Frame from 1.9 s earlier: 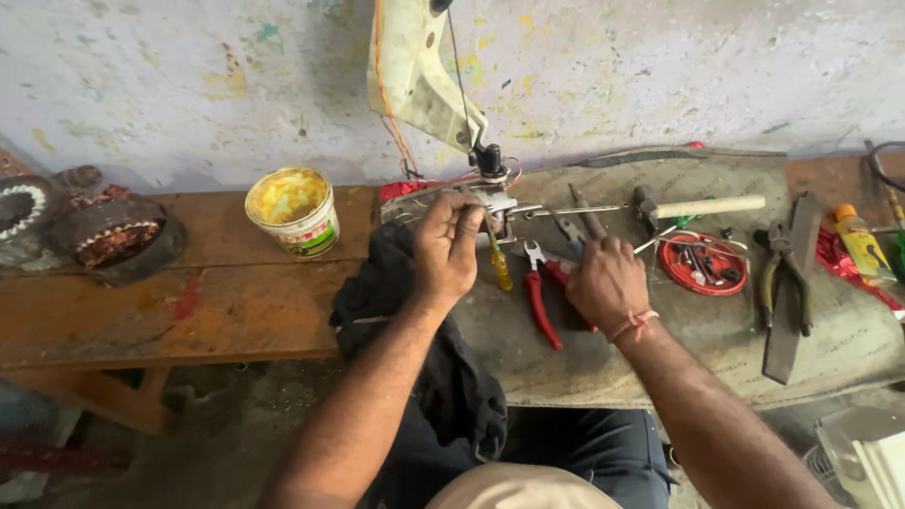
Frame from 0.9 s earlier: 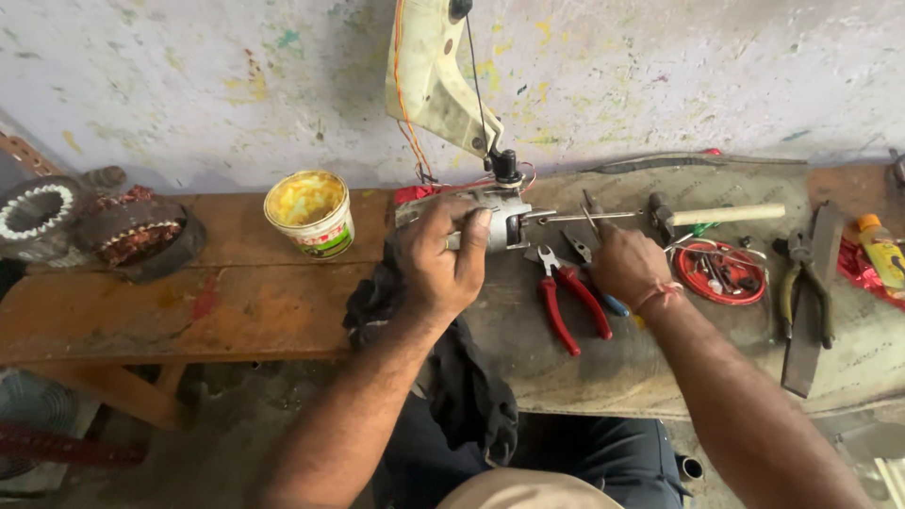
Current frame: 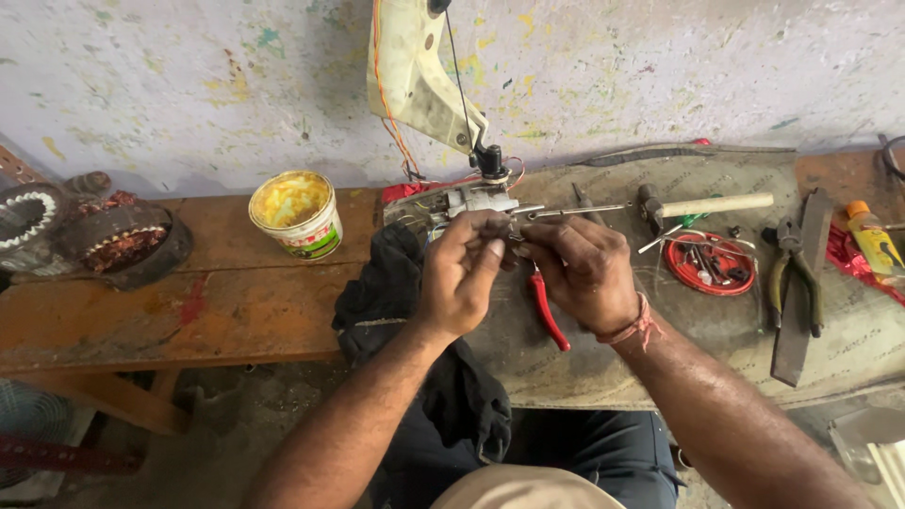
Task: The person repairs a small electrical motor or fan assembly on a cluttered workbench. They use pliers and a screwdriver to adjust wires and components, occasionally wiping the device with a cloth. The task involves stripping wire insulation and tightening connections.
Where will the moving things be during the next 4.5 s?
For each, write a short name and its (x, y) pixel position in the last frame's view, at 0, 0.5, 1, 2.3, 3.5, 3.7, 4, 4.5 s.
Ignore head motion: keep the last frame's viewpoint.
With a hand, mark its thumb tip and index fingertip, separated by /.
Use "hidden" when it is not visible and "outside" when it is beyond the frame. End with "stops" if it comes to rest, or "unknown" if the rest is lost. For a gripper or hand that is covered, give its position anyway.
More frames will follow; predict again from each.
fan motor assembly with cream plastic base: (441, 120) (441, 120) (441, 120) (430, 105) (431, 105) (433, 103) (433, 105) (433, 112)
small metal screw: (513, 238) (517, 242) (511, 224) (507, 156) hidden hidden hidden hidden
left hand: (500, 242)/(505, 229) (509, 249)/(508, 244) (507, 234)/(507, 230) (483, 130)/(460, 111) (493, 138)/(479, 124) (495, 137)/(483, 124) (499, 139)/(488, 131) (495, 136)/(477, 124)
right hand: (530, 246)/(529, 229) (532, 252)/(533, 241) (520, 223)/(521, 221) (516, 154)/(521, 149) (510, 171)/(517, 162) stops

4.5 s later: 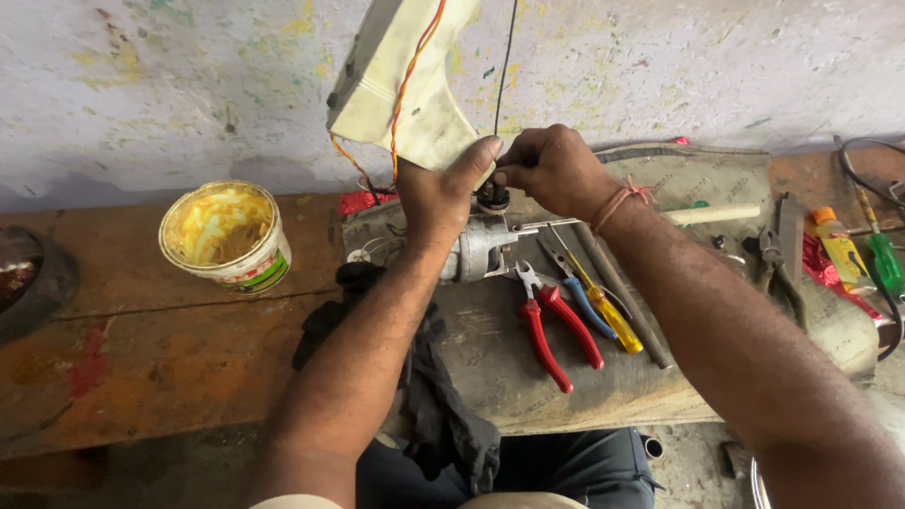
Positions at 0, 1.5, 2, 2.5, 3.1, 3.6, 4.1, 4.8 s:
left hand: (490, 144)/(462, 123) (485, 141)/(448, 112) (485, 142)/(450, 115) (483, 142)/(446, 114) (486, 141)/(455, 123) stops
right hand: (501, 178)/(509, 168) (513, 176)/(524, 175) (514, 176)/(524, 176) (517, 177)/(525, 177) (516, 177)/(524, 171) (520, 171)/(518, 161) (513, 173)/(505, 163) (517, 164)/(510, 158)

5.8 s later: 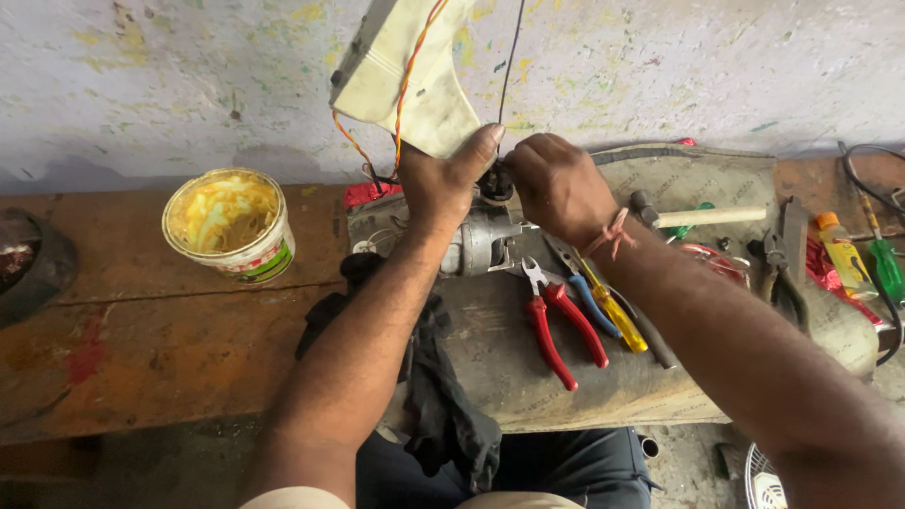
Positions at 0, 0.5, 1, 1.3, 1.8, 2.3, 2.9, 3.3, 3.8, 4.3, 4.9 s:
fan motor assembly with cream plastic base: (437, 113) (433, 109) (434, 109) (434, 110) (434, 111) (435, 112) (435, 112) (439, 115) (442, 118) (442, 118) (456, 119)
left hand: (492, 129)/(463, 116) (487, 126)/(458, 104) (487, 126)/(458, 104) (488, 127)/(463, 108) (486, 127)/(460, 105) (488, 128)/(464, 109) (490, 128)/(466, 114) (491, 129)/(468, 117) (492, 134)/(461, 105) (497, 136)/(473, 121) (496, 157)/(479, 109)
right hand: (512, 173)/(513, 165) (517, 157)/(507, 148) (518, 159)/(510, 150) (518, 159)/(512, 151) (523, 158)/(513, 150) (520, 160)/(512, 153) (516, 154)/(510, 159) (501, 152)/(510, 157) (502, 160)/(516, 153) (516, 174)/(520, 169) (501, 218)/(518, 187)

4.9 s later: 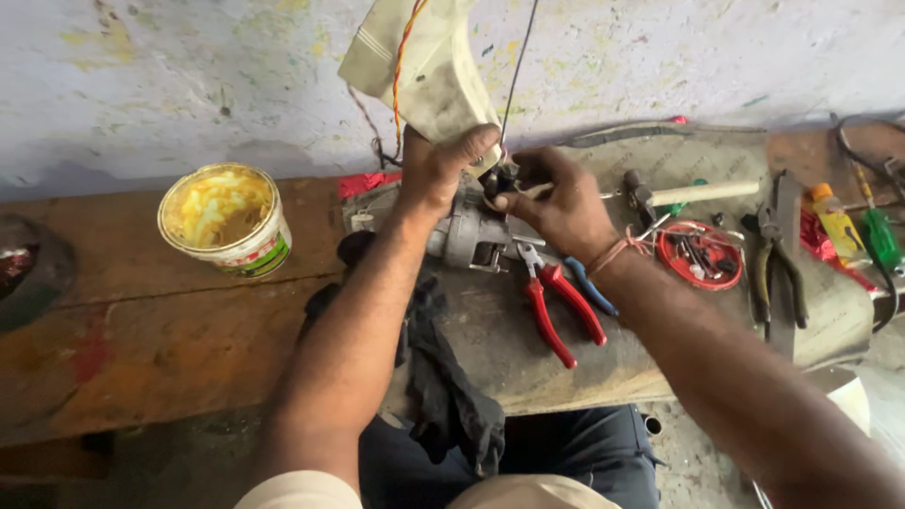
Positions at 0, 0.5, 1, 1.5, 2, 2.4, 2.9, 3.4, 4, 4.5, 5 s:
fan motor assembly with cream plastic base: (445, 102) (451, 91) (496, 72) (483, 79) (470, 82) (471, 84) (468, 81) (473, 82) (421, 83) (428, 80) (430, 101)
left hand: (487, 137)/(468, 90) (457, 142)/(478, 121) (465, 115)/(474, 108) (461, 192)/(459, 185) (472, 187)/(461, 180) (471, 195)/(460, 188) (466, 189)/(455, 200) (487, 196)/(479, 195) (457, 195)/(443, 200) (460, 184)/(438, 185) (480, 142)/(436, 98)
right hand: (497, 199)/(512, 166) (469, 226)/(508, 185) (482, 198)/(497, 185) (478, 204)/(492, 187) (479, 212)/(498, 182) (483, 211)/(502, 193) (481, 214)/(500, 192) (486, 218)/(503, 194) (480, 216)/(495, 197) (491, 216)/(501, 196) (560, 206)/(568, 172)

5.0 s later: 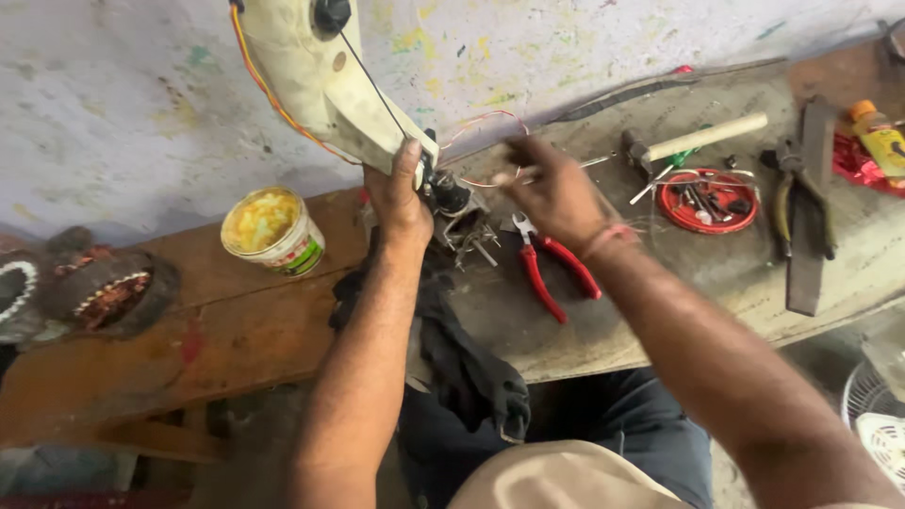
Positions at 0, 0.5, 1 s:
red-handled cutting pliers: (547, 260) (527, 258) (519, 239)
left hand: (415, 148)/(388, 120) (434, 147)/(400, 122) (430, 150)/(425, 132)
right hand: (497, 188)/(506, 157) (526, 291)/(535, 257) (541, 276)/(505, 224)

